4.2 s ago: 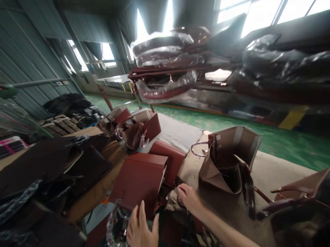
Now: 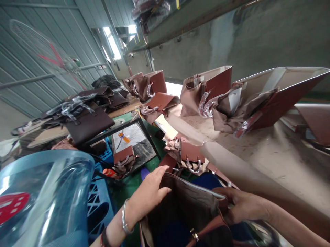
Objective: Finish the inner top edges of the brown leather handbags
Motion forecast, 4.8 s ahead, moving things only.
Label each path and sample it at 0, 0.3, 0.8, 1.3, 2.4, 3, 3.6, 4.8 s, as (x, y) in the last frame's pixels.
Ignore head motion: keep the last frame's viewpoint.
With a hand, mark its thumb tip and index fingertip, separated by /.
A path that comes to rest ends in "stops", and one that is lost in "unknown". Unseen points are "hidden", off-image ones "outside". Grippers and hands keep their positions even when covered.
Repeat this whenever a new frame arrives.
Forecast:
brown leather handbag with fabric lining: (183, 214) (187, 213) (184, 209) (179, 209) (183, 208) (185, 208) (179, 220) (170, 228)
left hand: (167, 190)/(169, 168) (160, 183)/(164, 188) (168, 202)/(173, 204) (175, 197)/(171, 192) (185, 198)/(190, 205) (183, 193)/(186, 194) (184, 191)/(183, 198) (178, 183)/(175, 186)
right hand: (230, 224)/(214, 209) (232, 229)/(216, 212) (222, 217)/(214, 207) (211, 206)/(200, 197) (204, 199)/(196, 199) (206, 195)/(205, 202) (196, 199)/(197, 202) (195, 193)/(202, 204)

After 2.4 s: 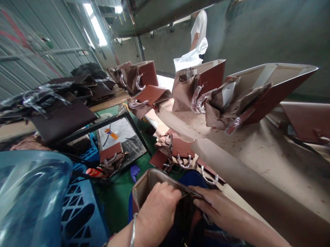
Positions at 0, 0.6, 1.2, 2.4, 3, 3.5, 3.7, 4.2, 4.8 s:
brown leather handbag with fabric lining: (173, 211) (175, 210) (169, 224) (159, 233) (158, 228) (159, 225) (158, 226) (157, 225) (157, 222)
left hand: (175, 200)/(180, 207) (173, 194)/(176, 194) (174, 191)/(173, 199) (168, 183)/(165, 186) (168, 181)/(164, 184) (168, 184)/(162, 188) (166, 187)/(161, 189) (164, 186)/(161, 187) (159, 185)/(157, 187)
right hand: (195, 200)/(187, 200) (197, 195)/(196, 201) (187, 200)/(188, 201) (185, 192)/(192, 203) (185, 192)/(189, 200) (186, 194)/(182, 195) (184, 194)/(180, 195) (183, 194)/(180, 196) (169, 189)/(178, 195)

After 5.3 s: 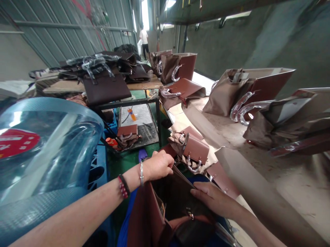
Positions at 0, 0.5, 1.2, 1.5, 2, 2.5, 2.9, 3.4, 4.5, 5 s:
brown leather handbag with fabric lining: (168, 207) (167, 207) (178, 197) (177, 196) (175, 204) (176, 210) (175, 218) (175, 218) (177, 202) (190, 197)
left hand: (172, 173)/(169, 172) (173, 169)/(173, 169) (176, 166)/(176, 164) (178, 168)/(177, 171) (172, 170)/(175, 168) (165, 171)/(167, 173) (170, 173)/(174, 169) (171, 170)/(172, 171) (173, 167)/(175, 168) (175, 152)/(171, 132)
right hand: (191, 190)/(197, 200) (192, 190)/(193, 199) (195, 185)/(204, 194) (197, 187)/(202, 193) (176, 171)/(177, 178) (177, 175)/(179, 182) (178, 176)/(180, 183) (177, 176)/(181, 184) (185, 167)/(184, 173) (187, 153)/(185, 159)

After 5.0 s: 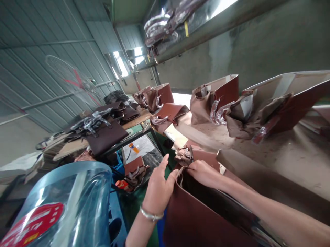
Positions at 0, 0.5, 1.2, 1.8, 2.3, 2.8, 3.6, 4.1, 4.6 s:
brown leather handbag with fabric lining: (206, 213) (189, 187) (194, 234) (196, 226) (188, 224) (199, 237) (193, 244) (195, 244) (190, 243)
right hand: (188, 170)/(190, 176) (182, 136)/(184, 139) (235, 222)/(255, 246) (199, 205)/(199, 192) (173, 245)/outside (201, 241)/(201, 240) outside (202, 238)/(208, 225) (189, 210)/(195, 211)

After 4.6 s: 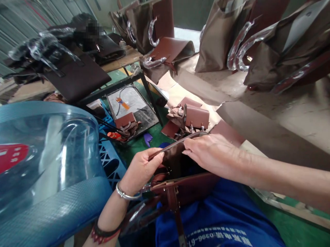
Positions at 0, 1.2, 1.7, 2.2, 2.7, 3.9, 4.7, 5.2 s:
brown leather handbag with fabric lining: (185, 175) (189, 166) (190, 165) (189, 165) (191, 166) (195, 166) (195, 173) (193, 173)
left hand: (166, 153)/(170, 154) (165, 145)/(169, 144) (164, 143)/(171, 145) (174, 147)/(173, 149) (173, 149)/(173, 149) (195, 144)/(195, 147) (187, 150)/(186, 155) (185, 151)/(183, 156)
right hand: (187, 151)/(192, 153) (191, 138)/(196, 141) (191, 137)/(196, 140) (192, 136)/(197, 138) (193, 136)/(195, 132) (197, 138)/(198, 142) (203, 146)/(208, 143) (200, 146)/(200, 143)

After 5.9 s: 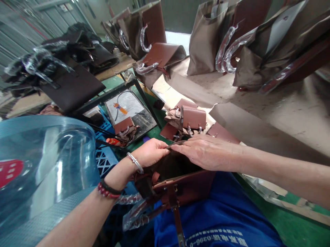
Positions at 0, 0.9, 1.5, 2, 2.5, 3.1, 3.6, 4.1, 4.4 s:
brown leather handbag with fabric lining: (178, 178) (180, 173) (182, 173) (181, 174) (183, 175) (186, 174) (182, 176) (179, 174) (204, 182)
left hand: (173, 154)/(172, 158) (175, 153)/(175, 157) (177, 155)/(178, 158) (177, 156)/(177, 159) (178, 158)/(178, 163) (185, 151)/(189, 154) (184, 149)/(186, 154) (170, 143)/(174, 143) (177, 156)/(176, 161)
right hand: (187, 154)/(172, 148) (184, 142)/(189, 141) (184, 142)/(187, 144) (185, 143)/(188, 145) (185, 144)/(187, 146) (189, 145)/(191, 144) (185, 147)/(189, 146) (224, 154)/(232, 167) (240, 150)/(234, 159)

